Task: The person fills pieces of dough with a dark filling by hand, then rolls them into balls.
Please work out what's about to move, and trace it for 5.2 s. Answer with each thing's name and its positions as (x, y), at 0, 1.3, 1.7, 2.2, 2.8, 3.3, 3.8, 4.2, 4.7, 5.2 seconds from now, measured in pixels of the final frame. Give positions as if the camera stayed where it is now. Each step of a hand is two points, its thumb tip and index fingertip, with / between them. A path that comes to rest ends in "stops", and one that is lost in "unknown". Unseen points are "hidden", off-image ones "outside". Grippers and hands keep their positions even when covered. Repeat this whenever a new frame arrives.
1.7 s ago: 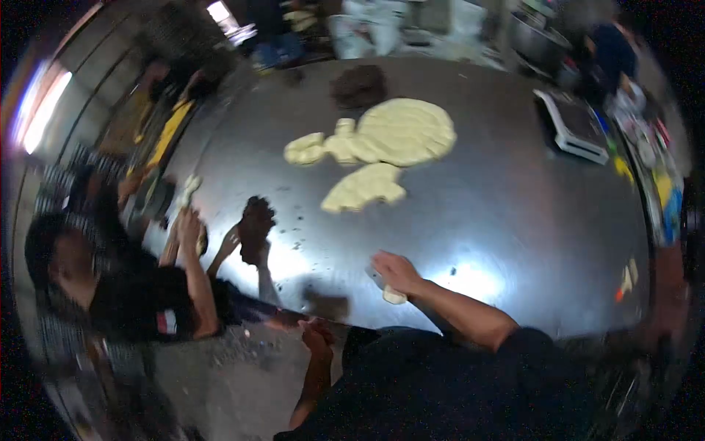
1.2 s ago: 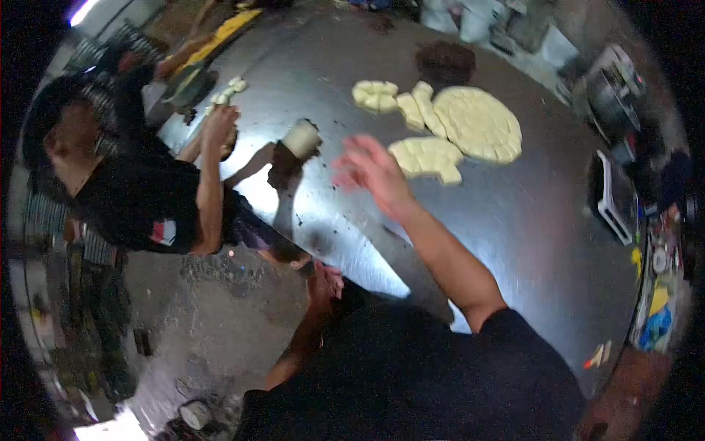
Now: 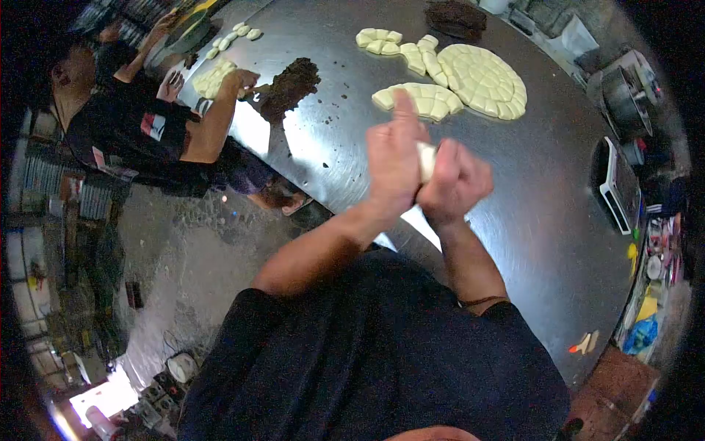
pale dough piece: (426, 162) (319, 146) (396, 143) (441, 134) (443, 127) (449, 128) (407, 212) (407, 209) (406, 204) (238, 44)
left hand: (403, 98)/(426, 147) (296, 133)/(311, 134) (407, 139)/(415, 135) (461, 143)/(469, 128) (449, 122)/(463, 134) (457, 136)/(468, 153) (414, 206)/(406, 209) (342, 179)/(357, 196) (289, 219)/(302, 232) (292, 195)/(304, 208)
right hand: (439, 139)/(438, 158) (334, 132)/(318, 117) (417, 155)/(429, 143) (464, 168)/(478, 161) (461, 163)/(479, 154) (458, 168)/(467, 158) (448, 198)/(445, 190) (376, 183)/(383, 159) (399, 211)/(405, 195) (374, 103)/(377, 94)

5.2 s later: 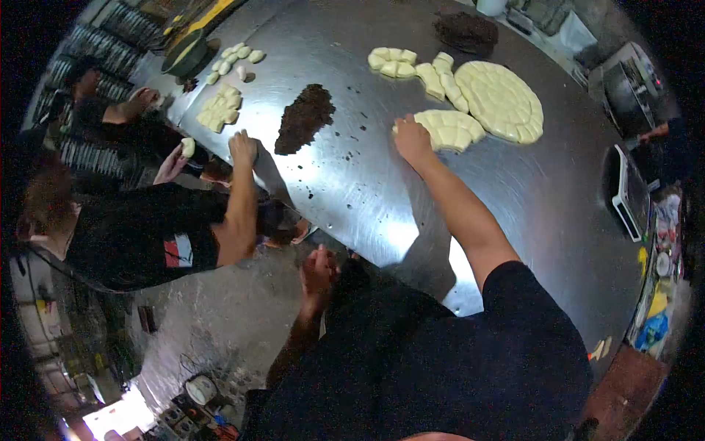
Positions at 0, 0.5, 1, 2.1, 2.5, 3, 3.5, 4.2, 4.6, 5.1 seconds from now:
pale dough piece: (399, 130) (417, 251) (476, 219) (312, 232) (356, 196) (475, 207) (515, 213) (493, 202) (460, 244) (450, 244)
small lump of dark filling: hidden hidden hidden (314, 124) (359, 179) hidden hidden hidden hidden hidden
left hand: (320, 244)/(333, 255) (412, 230)/(412, 230) (478, 200)/(474, 223) (310, 229)/(323, 218) (338, 180)/(354, 178) (466, 199)/(472, 189) (507, 209)/(505, 186) (490, 212)/(493, 214) (462, 245)/(458, 244) (420, 222)/(424, 214)
right hand: (396, 135)/(398, 125) (418, 248)/(422, 250) (503, 196)/(487, 207) (319, 133)/(321, 133) (376, 204)/(362, 181) (480, 242)/(492, 223) (525, 260)/(545, 256) (496, 270)/(494, 263) (507, 245)/(507, 236) (452, 202)/(450, 195)

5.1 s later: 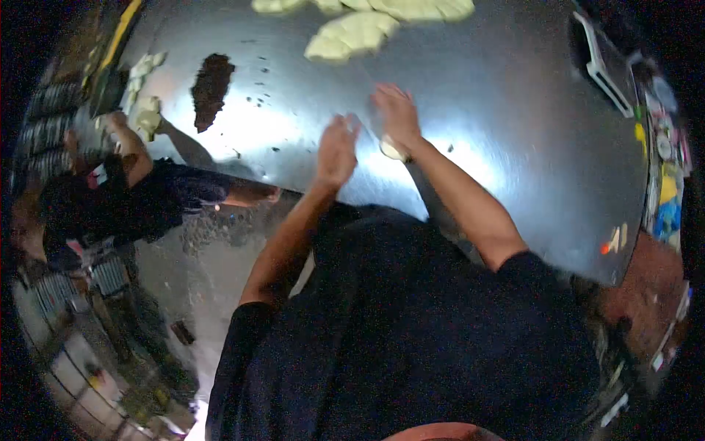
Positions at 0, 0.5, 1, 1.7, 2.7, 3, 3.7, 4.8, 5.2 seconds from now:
pale dough piece: (393, 148) (246, 79) hidden hidden hidden hidden hidden hidden hidden
pale dough piece: hidden hidden hidden hidden hidden hidden (310, 41) (279, 113) (269, 140)
large chunk of dark filling: hidden hidden hidden outside outside outside (247, 49) (241, 75) (254, 74)
left hand: (350, 136)/(353, 126) (315, 146)/(315, 139) (323, 104)/(310, 89) (324, 107)/(307, 88) (325, 106)/(310, 88) (323, 104)/(307, 85) (322, 107)/(306, 90) (279, 154)/(271, 138) (283, 147)/(278, 138)
right hand: (376, 102)/(373, 96) (278, 79)/(283, 58) (339, 73)/(346, 12) outside outside outside (262, 64)/(259, 52) (248, 86)/(242, 57) (339, 9)/outside

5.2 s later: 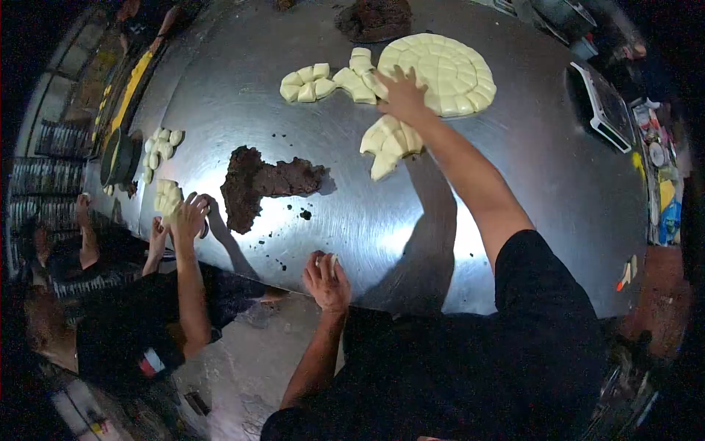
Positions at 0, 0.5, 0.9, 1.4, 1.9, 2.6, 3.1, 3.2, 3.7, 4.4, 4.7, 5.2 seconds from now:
pale dough piece: (328, 263) (328, 263) (330, 265) (332, 266) (344, 263) (363, 258) (371, 236) (345, 259) (319, 270) (389, 181) (430, 160) (457, 144)
strip of cut dough pieces: (388, 86) (396, 64) (318, 80) (230, 115) stops
cluster of cut dough pieces: hidden hidden (453, 97) (453, 97) (471, 95) (385, 205) stops
small lump of dark filling: hidden hidden hidden hidden hidden hidden hidden hidden (316, 177) (436, 238) hidden hidden
right hand: (378, 106)/(375, 77) (399, 54)/(403, 58) unknown

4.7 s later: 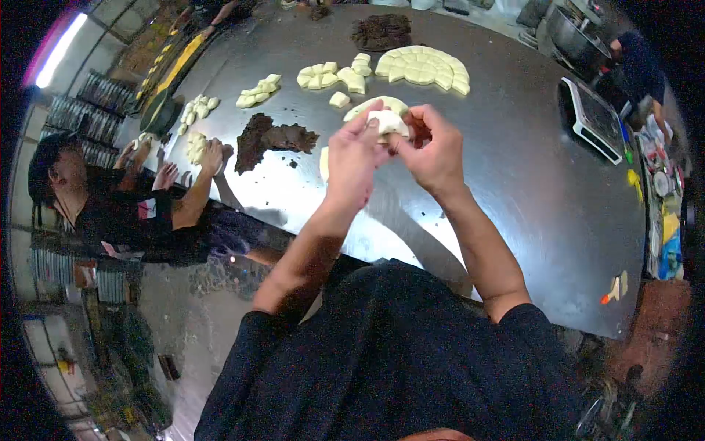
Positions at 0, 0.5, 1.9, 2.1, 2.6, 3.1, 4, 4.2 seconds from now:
pale dough piece: (387, 125) (406, 113) (380, 234) (384, 234) (290, 120) (222, 93) stops
pale dough piece: hidden hidden (322, 171) (327, 163) (312, 219) (351, 174) (287, 232) (283, 225)
left hand: (375, 123)/(382, 110) (394, 117)/(411, 127) (328, 178)/(326, 178) (339, 165)/(324, 165) (314, 222)/(311, 208) (348, 183)/(349, 174) (278, 228)/(284, 223) (278, 221)/(283, 216)
right hand: (395, 140)/(406, 130) (413, 138)/(423, 129) (368, 200)/(371, 199) (384, 230)/(387, 221) (310, 125)/(309, 113) (351, 157)/(355, 155) (308, 148)/(311, 143) (309, 146)/(310, 144)

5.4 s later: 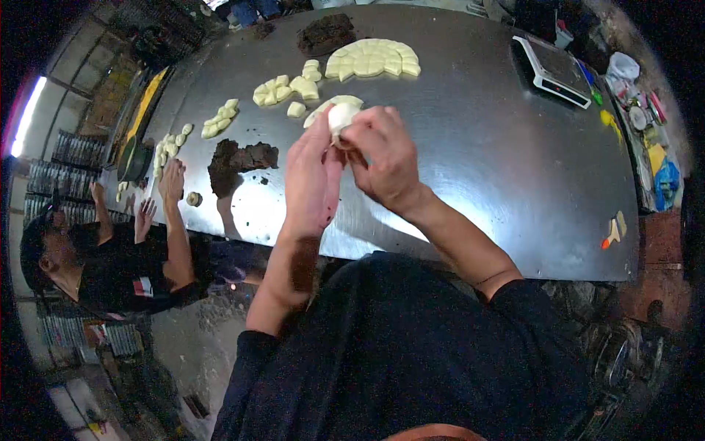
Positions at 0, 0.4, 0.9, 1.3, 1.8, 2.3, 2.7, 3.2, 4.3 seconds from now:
pale dough piece: (344, 119) (346, 113) (423, 212) hidden hidden hidden hidden (346, 228) hidden
pale dough piece: (289, 166) (289, 166) (289, 166) (300, 162) (291, 202) (305, 219) (303, 219) (292, 228) (356, 223)
left hand: (322, 122)/(333, 106) (321, 121)/(349, 123) (335, 197)/(338, 194) (304, 171)/(300, 153) (293, 206)/(289, 200) (311, 226)/(301, 209) (309, 228)/(299, 210) (298, 237)/(294, 222) (357, 232)/(350, 211)
right hand: (347, 148)/(348, 135) (352, 146)/(347, 132) (414, 215)/(419, 195) (405, 205)/(404, 196) (377, 224)/(377, 220) (378, 217)/(379, 209) (345, 200)/(343, 176) (330, 224)/(328, 213) (403, 208)/(402, 197)

